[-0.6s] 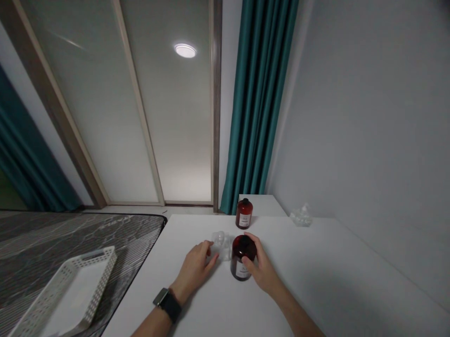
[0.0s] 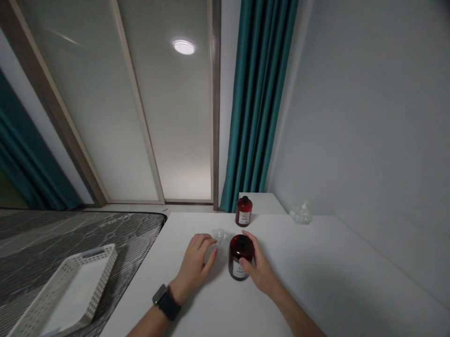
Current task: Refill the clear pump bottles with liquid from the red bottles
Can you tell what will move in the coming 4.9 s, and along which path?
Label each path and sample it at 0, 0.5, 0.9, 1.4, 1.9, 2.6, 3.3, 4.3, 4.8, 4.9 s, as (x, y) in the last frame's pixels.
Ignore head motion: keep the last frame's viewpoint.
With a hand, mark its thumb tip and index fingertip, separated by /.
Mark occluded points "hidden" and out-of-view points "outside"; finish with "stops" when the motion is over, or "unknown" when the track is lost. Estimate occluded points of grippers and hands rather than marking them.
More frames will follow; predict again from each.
left hand: (213, 249)/(217, 244) (237, 247)/(245, 239) (239, 247)/(244, 242) (228, 252)/(234, 244) (228, 257)/(233, 243) (229, 258)/(234, 241) (229, 257)/(234, 242) stops
right hand: (239, 258)/(242, 233) (233, 264)/(240, 233) (234, 266)/(238, 234) (247, 251)/(242, 238) (247, 253)/(242, 240) (245, 253)/(241, 237) (243, 252)/(238, 239) (240, 248)/(239, 235) (239, 245)/(239, 233) (241, 242)/(242, 231)

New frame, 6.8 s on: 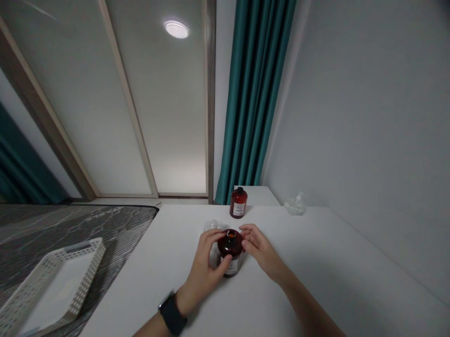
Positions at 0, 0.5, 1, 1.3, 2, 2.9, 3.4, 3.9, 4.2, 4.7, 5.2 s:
red bottle with white label: (231, 253) (217, 259) (203, 256) (202, 254) (193, 230) stops
clear square pump bottle: (213, 231) (213, 231) (220, 234) (221, 234) (226, 244) (226, 248) (225, 250) (227, 253) (229, 253) stops
white pump head with tube: (213, 224) (213, 224) (214, 224) (216, 224) (227, 232) (224, 234) (223, 240) (223, 243) (224, 244) (231, 246) (231, 246)
left hand: (227, 253)/(226, 236) (220, 264)/(221, 237) (207, 258)/(208, 235) (205, 256)/(207, 234) (198, 224)/(191, 210) (191, 239)/(189, 222) (221, 252)/(224, 233) (223, 248)/(228, 235) (226, 255)/(226, 237) (235, 271)/(227, 246) (237, 271)/(230, 248)
right hand: (241, 241)/(239, 231) (236, 247)/(231, 241) (223, 243)/(220, 230) (221, 239)/(223, 228) (233, 250)/(233, 229) (231, 251)/(234, 228) (227, 262)/(228, 232) (225, 269)/(225, 232) (227, 266)/(229, 227) (238, 256)/(231, 231) (236, 260)/(228, 232)

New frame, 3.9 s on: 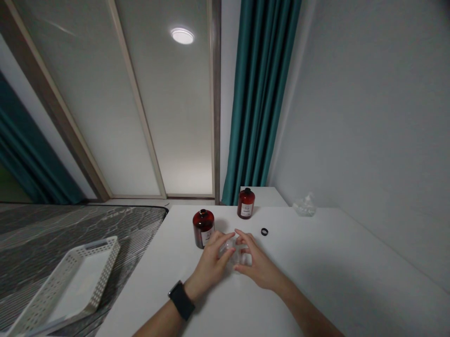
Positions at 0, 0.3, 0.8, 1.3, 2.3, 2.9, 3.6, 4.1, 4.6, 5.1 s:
white pump head with tube: (233, 242) (234, 243) (241, 245) (241, 246) (242, 245) (242, 246) (242, 245) (242, 245) (243, 244) (248, 241)
left hand: (233, 247)/(237, 235) (236, 255)/(235, 236) (245, 270)/(237, 246) (246, 270)/(239, 247) stops
right hand: (235, 268)/(234, 232) (237, 265)/(238, 227) (247, 255)/(240, 231) (246, 259)/(237, 232) (241, 256)/(238, 229) (242, 254)/(240, 230) (249, 261)/(239, 231) (247, 260)/(237, 233) (244, 251)/(238, 234) (247, 243)/(243, 231)

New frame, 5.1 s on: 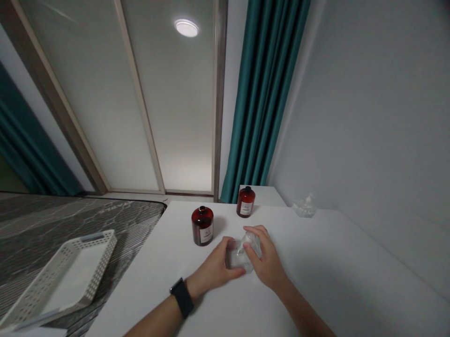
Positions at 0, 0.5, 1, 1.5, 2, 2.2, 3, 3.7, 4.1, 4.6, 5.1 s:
white pump head with tube: (247, 240) (250, 235) (258, 231) (260, 230) (262, 229) (272, 223) (276, 228) (274, 231) stops
left hand: (243, 271)/(238, 247) (243, 272)/(237, 247) (243, 272)/(237, 246) (242, 272)/(237, 247) (242, 271)/(238, 247) (242, 270)/(238, 247) (242, 269)/(239, 246) (242, 269)/(239, 247) (242, 270)/(239, 246) (242, 270)/(239, 244) (233, 255)/(230, 227)
right hand: (246, 242)/(242, 230) (249, 239)/(247, 224) (256, 233)/(255, 219) (256, 231)/(256, 217) (258, 229)/(256, 217) (268, 221)/(266, 214) (273, 230)/(273, 218) (273, 230)/(274, 216) (260, 233)/(258, 220) (247, 262)/(243, 234) (248, 268)/(242, 241)

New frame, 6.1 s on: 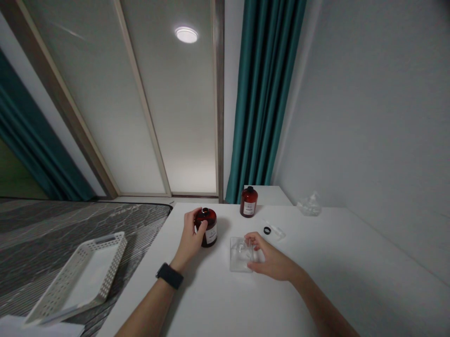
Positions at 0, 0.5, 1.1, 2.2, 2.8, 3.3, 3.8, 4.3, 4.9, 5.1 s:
red bottle with white label: (207, 227) (215, 230) (218, 235) (221, 236) (218, 235) (223, 238) stops
clear square pump bottle: (243, 256) (243, 255) (244, 252) (244, 245) (246, 247) (247, 246) (246, 249) (249, 251) stops
left hand: (204, 220)/(202, 209) (218, 225)/(208, 211) (219, 232)/(217, 214) (230, 245)/(220, 221) (223, 247)/(221, 222) (226, 251)/(226, 223) (226, 254)/(228, 224) (224, 255)/(229, 227) (219, 254)/(228, 227) (219, 253)/(228, 228)
right hand: (252, 265)/(245, 242) (251, 264)/(245, 241) (252, 259)/(247, 237) (241, 255)/(246, 229) (244, 258)/(245, 231) (244, 257)/(246, 228) (244, 261)/(244, 233) stops

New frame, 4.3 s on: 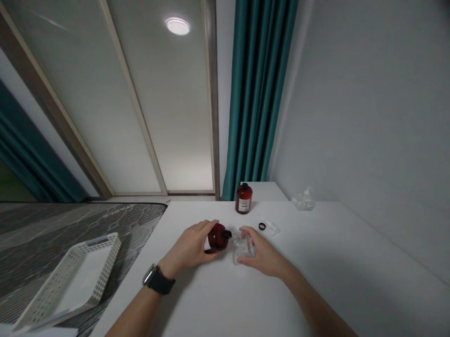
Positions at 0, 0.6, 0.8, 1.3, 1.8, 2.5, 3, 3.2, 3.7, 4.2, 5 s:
red bottle with white label: (217, 239) (215, 238) (215, 238) (216, 237) (215, 236) (215, 234) (216, 232) (216, 232) (216, 230) stops
left hand: (218, 253)/(223, 224) (213, 252)/(222, 225) (213, 251)/(222, 226) (213, 250)/(221, 226) (211, 248)/(222, 223) (210, 245)/(223, 222) (211, 245)/(223, 222) (211, 243)/(224, 222) (213, 242)/(225, 221) stops

